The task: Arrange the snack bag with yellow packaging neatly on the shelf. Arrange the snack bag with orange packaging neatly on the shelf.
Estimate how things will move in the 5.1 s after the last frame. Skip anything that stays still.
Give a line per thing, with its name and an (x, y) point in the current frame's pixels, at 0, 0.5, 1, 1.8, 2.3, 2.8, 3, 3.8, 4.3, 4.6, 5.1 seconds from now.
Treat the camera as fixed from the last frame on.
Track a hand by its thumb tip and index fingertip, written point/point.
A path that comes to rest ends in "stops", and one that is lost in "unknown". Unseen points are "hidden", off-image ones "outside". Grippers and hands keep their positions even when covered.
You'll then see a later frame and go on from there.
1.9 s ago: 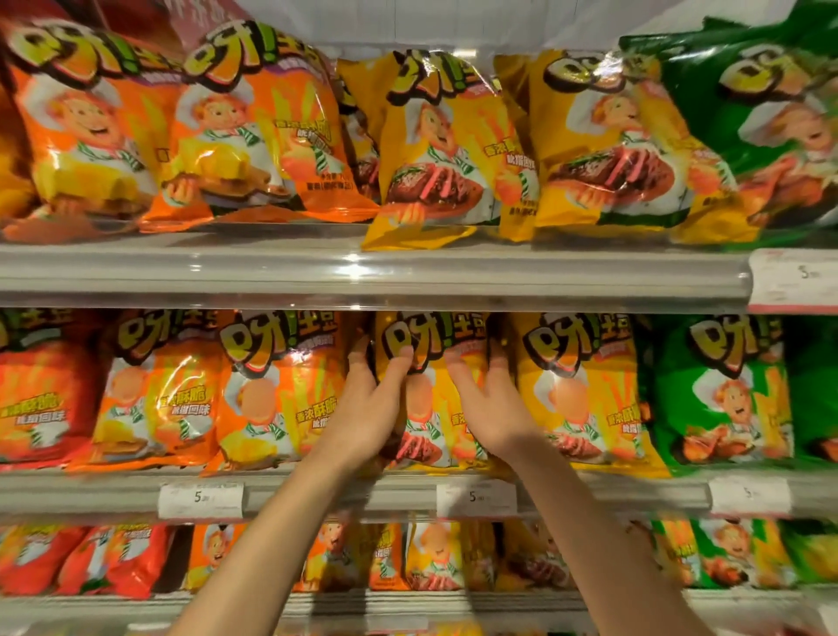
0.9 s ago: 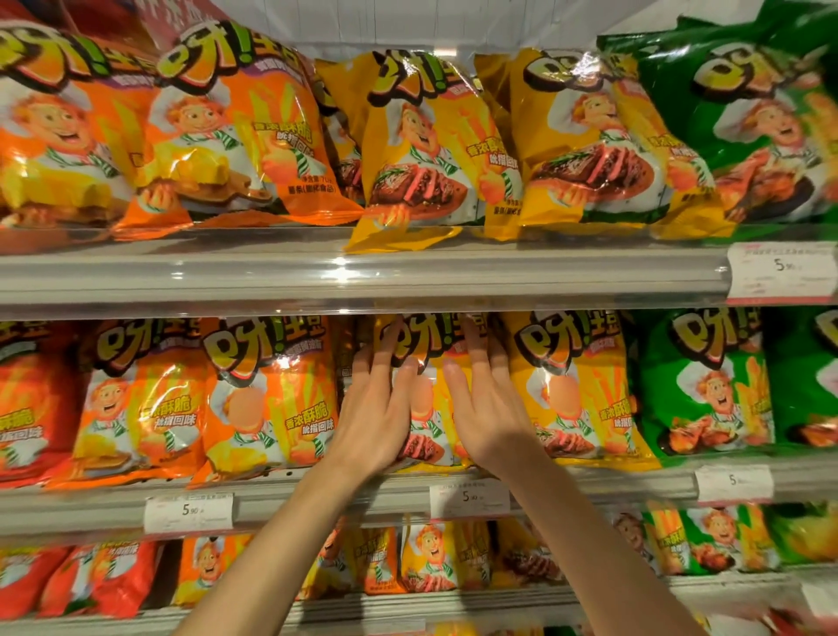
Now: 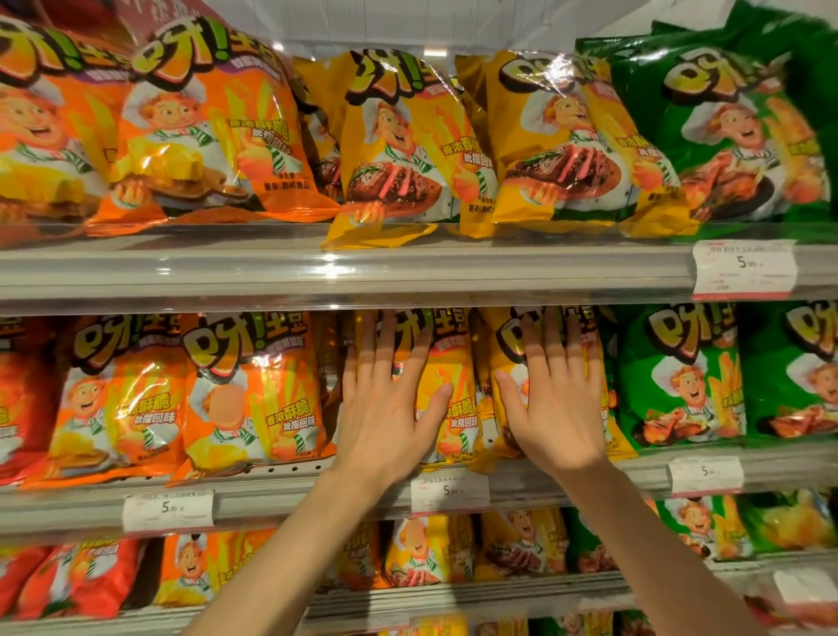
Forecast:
orange snack bag: (253, 392) (253, 392) (253, 392) (253, 392) (253, 392) (259, 390) (275, 390) (291, 392) (286, 391) stops
left hand: (446, 383)/(425, 332) (389, 377)/(365, 334) (350, 415)/(339, 369) (209, 530)/(217, 515) (140, 460)/(151, 439) (232, 353)/(220, 348) (245, 344)/(244, 356) (239, 350)/(242, 316) (240, 364)/(231, 323) (249, 361)/(230, 316) (158, 472)/(176, 449)
right hand: (504, 370)/(531, 334) (428, 418)/(443, 370) (450, 422)/(466, 388) (422, 540)/(411, 525) (341, 465)/(333, 471) (278, 337)/(310, 330) (281, 333)/(325, 326) (323, 391)/(320, 368) (290, 384)/(314, 356) (287, 384)/(310, 345) (306, 482)/(305, 479)

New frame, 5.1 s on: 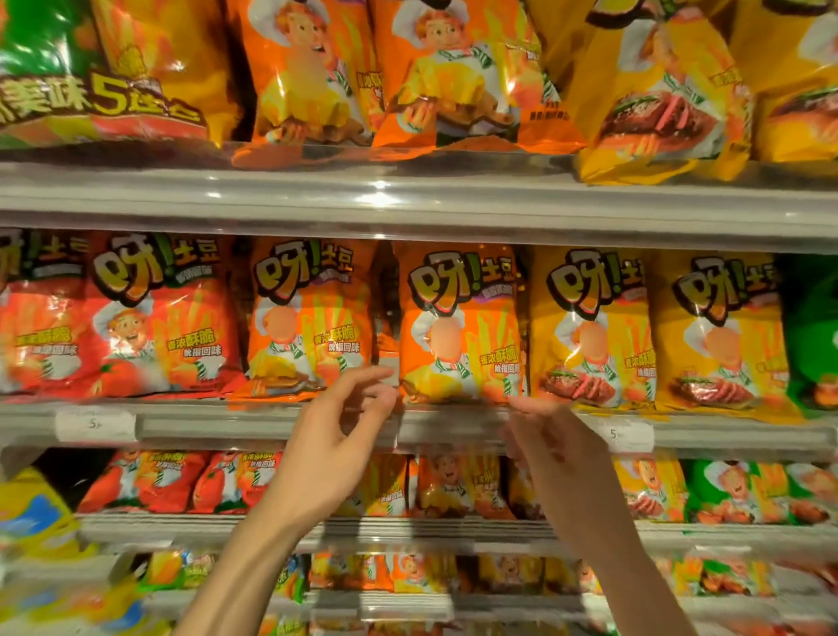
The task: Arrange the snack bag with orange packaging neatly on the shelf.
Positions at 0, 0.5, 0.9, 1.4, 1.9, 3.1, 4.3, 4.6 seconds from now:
orange snack bag: (310, 319) (310, 319) (310, 319) (310, 319) (317, 325) (328, 331) stops
left hand: (390, 393)/(399, 374) (311, 467)/(329, 455) (213, 430)/(230, 423) (246, 365)/(229, 315) (291, 288)/(258, 280) (271, 258)/(269, 254) (293, 293)/(264, 253) (295, 298)/(280, 250)
right hand: (516, 413)/(506, 411) (501, 480)/(489, 473) (380, 462)/(358, 454) (315, 348)/(318, 332) (306, 285)/(371, 271) (352, 263)/(394, 266) (359, 306)/(384, 276) (322, 310)/(368, 276)

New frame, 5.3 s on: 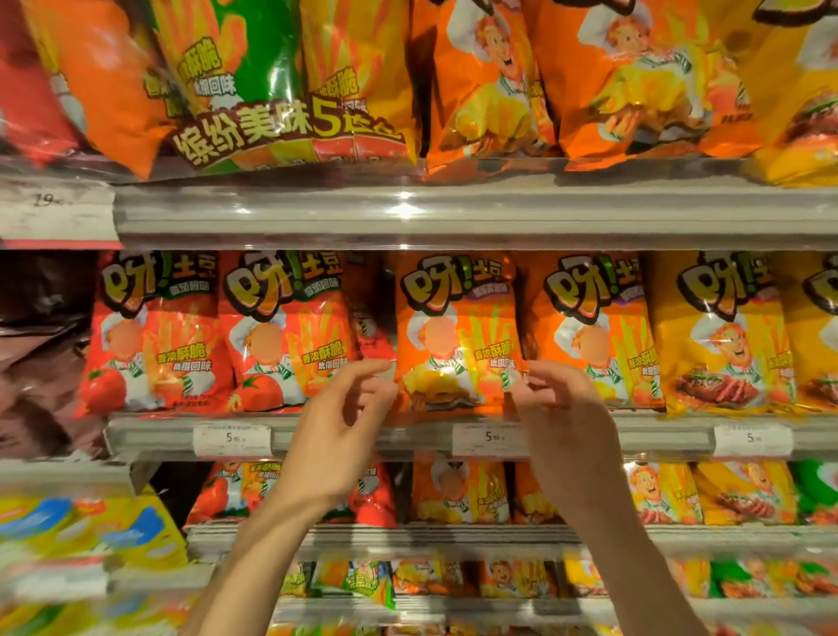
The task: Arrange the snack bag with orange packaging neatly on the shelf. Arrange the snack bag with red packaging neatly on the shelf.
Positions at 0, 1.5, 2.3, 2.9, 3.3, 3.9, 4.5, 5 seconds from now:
red snack bag: (287, 333) (289, 333) (310, 336) (316, 338) (304, 337) (316, 338) (303, 335) (303, 335)
left hand: (397, 384)/(397, 369) (278, 369)/(238, 308) (266, 280)/(255, 278) (271, 262)/(272, 266) (261, 287)/(241, 268) (279, 303)/(261, 278) (186, 430)/(202, 416) (144, 453)/(162, 444)
right hand: (519, 386)/(519, 369) (312, 317)/(352, 303) (316, 276)/(365, 288) (354, 260)/(373, 272) (331, 287)/(375, 260) (334, 314)/(374, 285) (324, 453)/(324, 444) (293, 476)/(295, 469)

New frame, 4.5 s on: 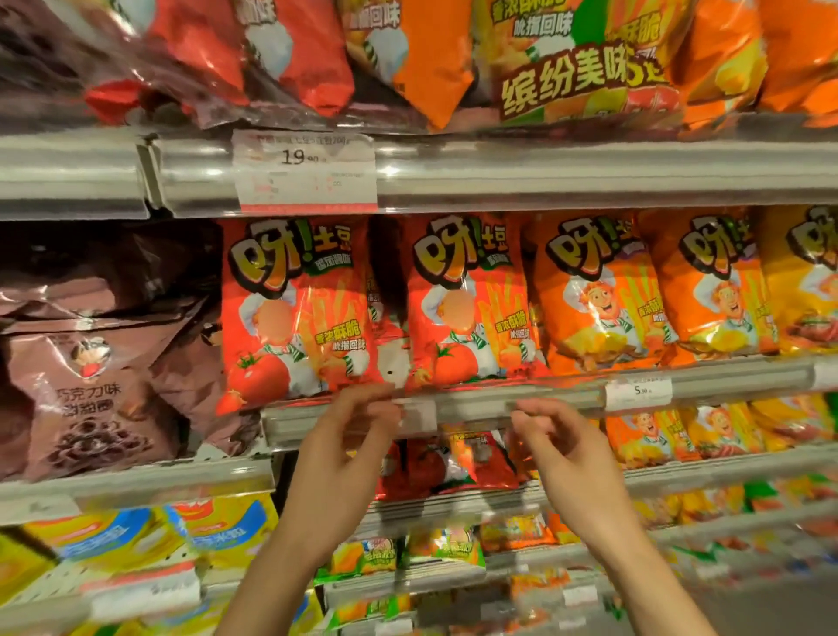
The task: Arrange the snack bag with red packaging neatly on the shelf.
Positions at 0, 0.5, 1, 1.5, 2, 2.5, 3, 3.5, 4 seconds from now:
red snack bag: (296, 311) (296, 311) (296, 311) (292, 313) (318, 314) (330, 313) stops
left hand: (393, 408)/(399, 393) (340, 437)/(353, 426) (259, 354)/(239, 329) (270, 285)/(226, 259) (281, 267)/(243, 250) (291, 254)/(263, 236) (353, 311)/(343, 268) (380, 311)/(363, 254) (363, 310)/(341, 256)
right hand: (516, 419)/(512, 410) (492, 443)/(485, 437) (406, 375)/(398, 370) (310, 309)/(358, 284) (336, 279)/(383, 266) (355, 261)/(398, 251) (431, 278)/(449, 255) (435, 293)/(467, 259) (445, 305)/(481, 268)

